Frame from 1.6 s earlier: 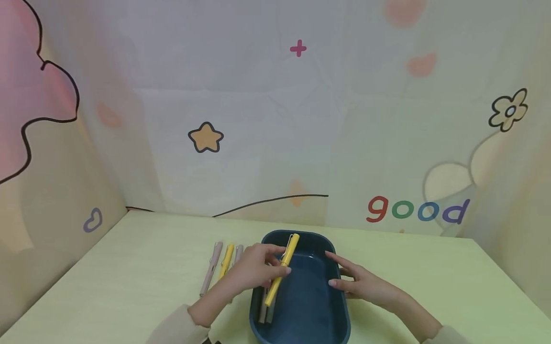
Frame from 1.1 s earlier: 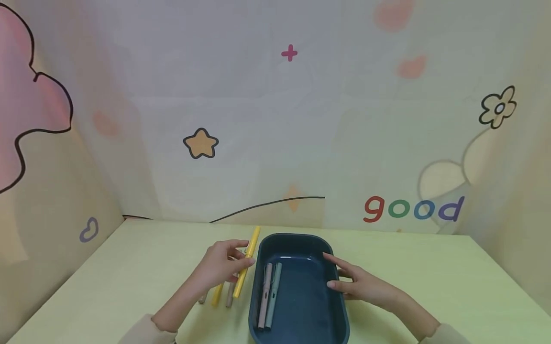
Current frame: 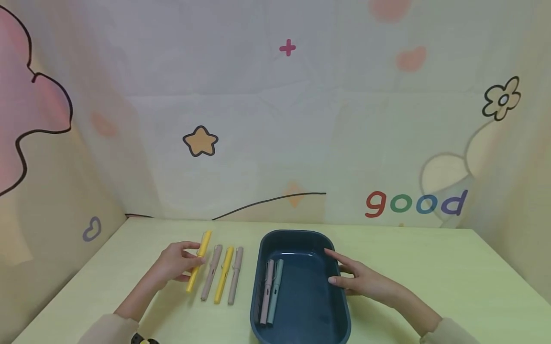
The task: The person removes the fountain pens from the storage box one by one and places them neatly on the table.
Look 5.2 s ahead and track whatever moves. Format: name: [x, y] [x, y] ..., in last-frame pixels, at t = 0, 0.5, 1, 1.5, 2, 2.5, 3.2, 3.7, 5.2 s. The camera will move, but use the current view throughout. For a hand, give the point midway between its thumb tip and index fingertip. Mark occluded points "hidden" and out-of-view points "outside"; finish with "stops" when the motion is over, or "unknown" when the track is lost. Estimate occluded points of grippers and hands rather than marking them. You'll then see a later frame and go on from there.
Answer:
blue-green fountain pen: [275, 290] [275, 290] [275, 290] [275, 290] [275, 290] [275, 290] [275, 290] [275, 290] [272, 309]
left hand: [210, 249] [206, 254] [207, 258] [207, 260] [207, 260] [207, 258] [226, 240] [263, 242] [289, 282]

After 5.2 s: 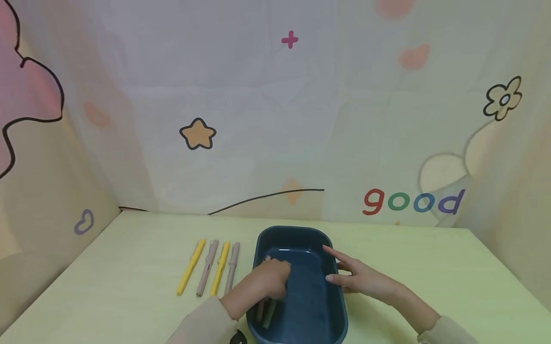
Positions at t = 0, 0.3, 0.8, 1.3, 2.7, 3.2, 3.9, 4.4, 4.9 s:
blue-green fountain pen: [272, 307] [273, 308] [287, 289] [290, 275] [227, 249] [199, 254] [177, 258] [174, 264] [176, 263]
left hand: [286, 278] [286, 278] [290, 284] [295, 261] [237, 236] [211, 242] [189, 247] [187, 253] [188, 253]

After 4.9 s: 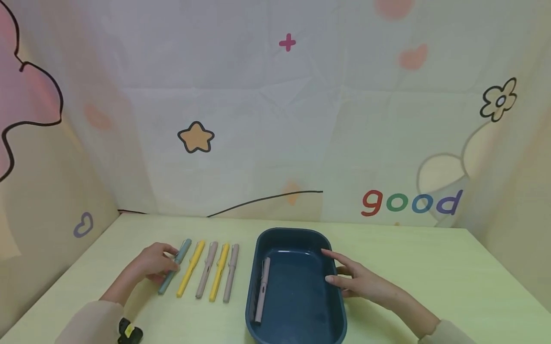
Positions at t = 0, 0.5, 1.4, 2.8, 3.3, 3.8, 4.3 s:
pale pink fountain pen: [263, 290] [263, 290] [263, 290] [262, 307] [270, 304] [277, 303] [283, 293]
left hand: [188, 255] [187, 256] [230, 236] [279, 274] [281, 278] [285, 278] [290, 274]

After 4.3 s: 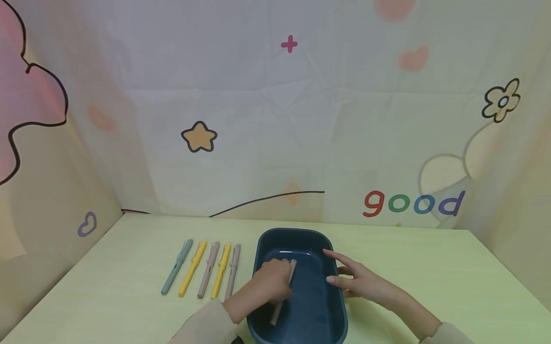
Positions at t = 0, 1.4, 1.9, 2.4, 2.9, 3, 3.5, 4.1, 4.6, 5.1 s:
pale pink fountain pen: [284, 292] [248, 258] [212, 260] [178, 256] [163, 257] [162, 260] [161, 264] stops
left hand: [291, 275] [255, 240] [222, 239] [192, 240] [177, 243] [177, 244] [176, 248] [178, 252] [176, 251] [173, 251]

